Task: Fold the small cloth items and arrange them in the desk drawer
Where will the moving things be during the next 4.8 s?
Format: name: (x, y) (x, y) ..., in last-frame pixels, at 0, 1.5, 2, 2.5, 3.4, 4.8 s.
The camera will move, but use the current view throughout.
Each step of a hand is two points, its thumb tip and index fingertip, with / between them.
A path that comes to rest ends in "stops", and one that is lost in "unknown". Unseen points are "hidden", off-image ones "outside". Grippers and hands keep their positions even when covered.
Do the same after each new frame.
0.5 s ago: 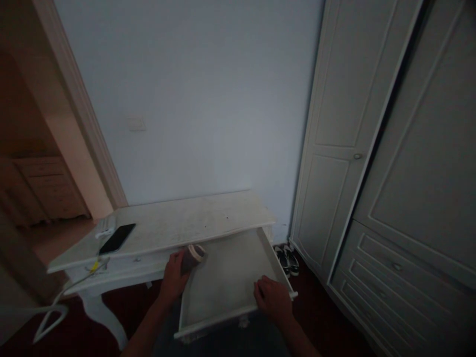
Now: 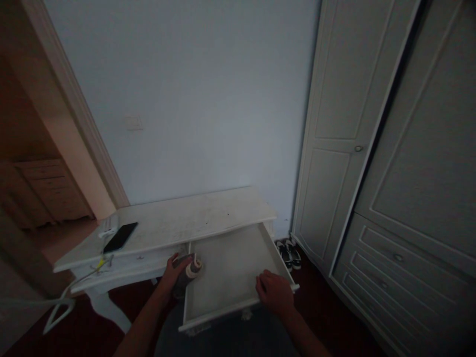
gray-brown cloth with cream trim: (187, 272) (192, 264) (195, 258) (190, 295) hidden (201, 268)
left hand: (192, 254)/(179, 254) (199, 262)/(194, 256) (201, 255)/(191, 251) (196, 299)/(189, 286) unknown

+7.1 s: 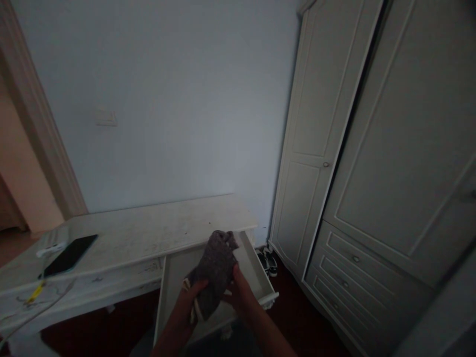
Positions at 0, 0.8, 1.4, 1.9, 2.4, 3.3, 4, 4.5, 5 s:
gray-brown cloth with cream trim: (213, 273) (285, 303) (270, 271) (276, 280) (268, 280) (255, 280) (219, 310) (216, 314) (225, 298)
left hand: (210, 276)/(212, 269) (207, 314)/(204, 328) (206, 312)/(201, 327) (206, 312)/(201, 326) (205, 311)/(200, 326) (199, 305)/(201, 307) (191, 307)/(196, 302) (195, 301)/(196, 295) (190, 302)/(194, 294)
right hand: (233, 265)/(224, 259) (262, 270)/(262, 266) (261, 251)/(258, 252) (258, 253)/(259, 257) unknown

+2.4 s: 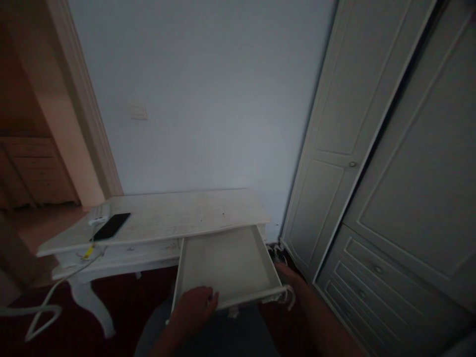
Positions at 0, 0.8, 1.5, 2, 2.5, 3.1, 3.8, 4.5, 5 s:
gray-brown cloth with cream trim: (277, 276) (264, 273) (228, 294) (225, 297) (234, 284) (216, 300) (258, 283) (232, 289) (230, 288)
left hand: (216, 292)/(211, 304) (210, 285)/(212, 288) (204, 286)/(208, 283) (207, 281)/(208, 277) (204, 281)/(207, 276) (201, 275)/(207, 285) (203, 277)/(206, 293) unknown

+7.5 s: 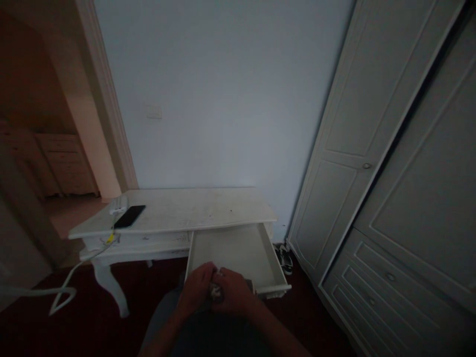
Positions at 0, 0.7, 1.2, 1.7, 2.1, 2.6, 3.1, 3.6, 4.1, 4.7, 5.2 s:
gray-brown cloth with cream trim: (222, 291) (222, 290) (263, 276) (225, 282) (259, 273) (204, 292) (273, 274) (211, 282) (260, 274) (239, 278) (210, 284)
left hand: (211, 266)/(216, 276) (211, 266)/(216, 271) (226, 284)/(218, 295) (222, 303)/(218, 300) (206, 269)/(208, 256) (193, 253)/(191, 245) stops
right hand: (212, 308)/(208, 281) (214, 307)/(213, 281) (262, 288)/(259, 271) (221, 303)/(223, 279) (258, 283)/(257, 270) (189, 310)/(196, 284) (270, 279)/(269, 265) (199, 310)/(205, 282) (258, 281)/(258, 266) (239, 293)/(239, 273) (200, 304)/(207, 283)

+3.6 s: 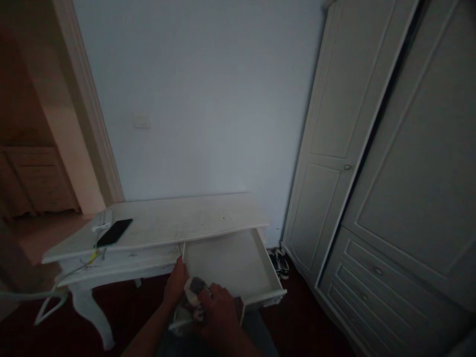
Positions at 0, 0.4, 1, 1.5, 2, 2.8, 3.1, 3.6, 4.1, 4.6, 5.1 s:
gray-brown cloth with cream trim: (205, 298) (256, 284) (235, 291) (204, 301) (263, 281) (263, 282) (217, 296) (235, 288) (255, 272) (204, 285) (243, 261)
right hand: (193, 332)/(199, 300) (255, 292)/(254, 276) (235, 308)/(235, 286) (193, 325)/(200, 300) (259, 289)/(260, 274) (260, 289)/(262, 275) (212, 312)/(216, 293) (235, 301)/(234, 284) (250, 275)/(248, 267) (199, 287)/(194, 269) (237, 255)/(236, 243)

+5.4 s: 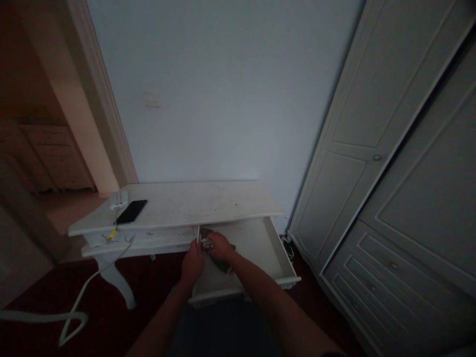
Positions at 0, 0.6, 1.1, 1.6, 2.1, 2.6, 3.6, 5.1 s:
gray-brown cloth with cream trim: (216, 252) (254, 248) (215, 272) (239, 241) (224, 262) (232, 270) (203, 231) (201, 262)
left hand: (198, 243)/(199, 240) (197, 243)/(198, 240) (197, 244)/(199, 241) (197, 244)/(198, 242) (199, 247)/(202, 234) (222, 272)/(230, 258) (200, 242)/(194, 234) (194, 272)/(196, 258)
right hand: (207, 251)/(205, 241) (248, 243)/(247, 230) (227, 282)/(219, 272) (233, 235)/(235, 225) (234, 266)/(233, 243) (260, 260)/(260, 259) (261, 258)/(262, 262) (260, 259)/(261, 263)

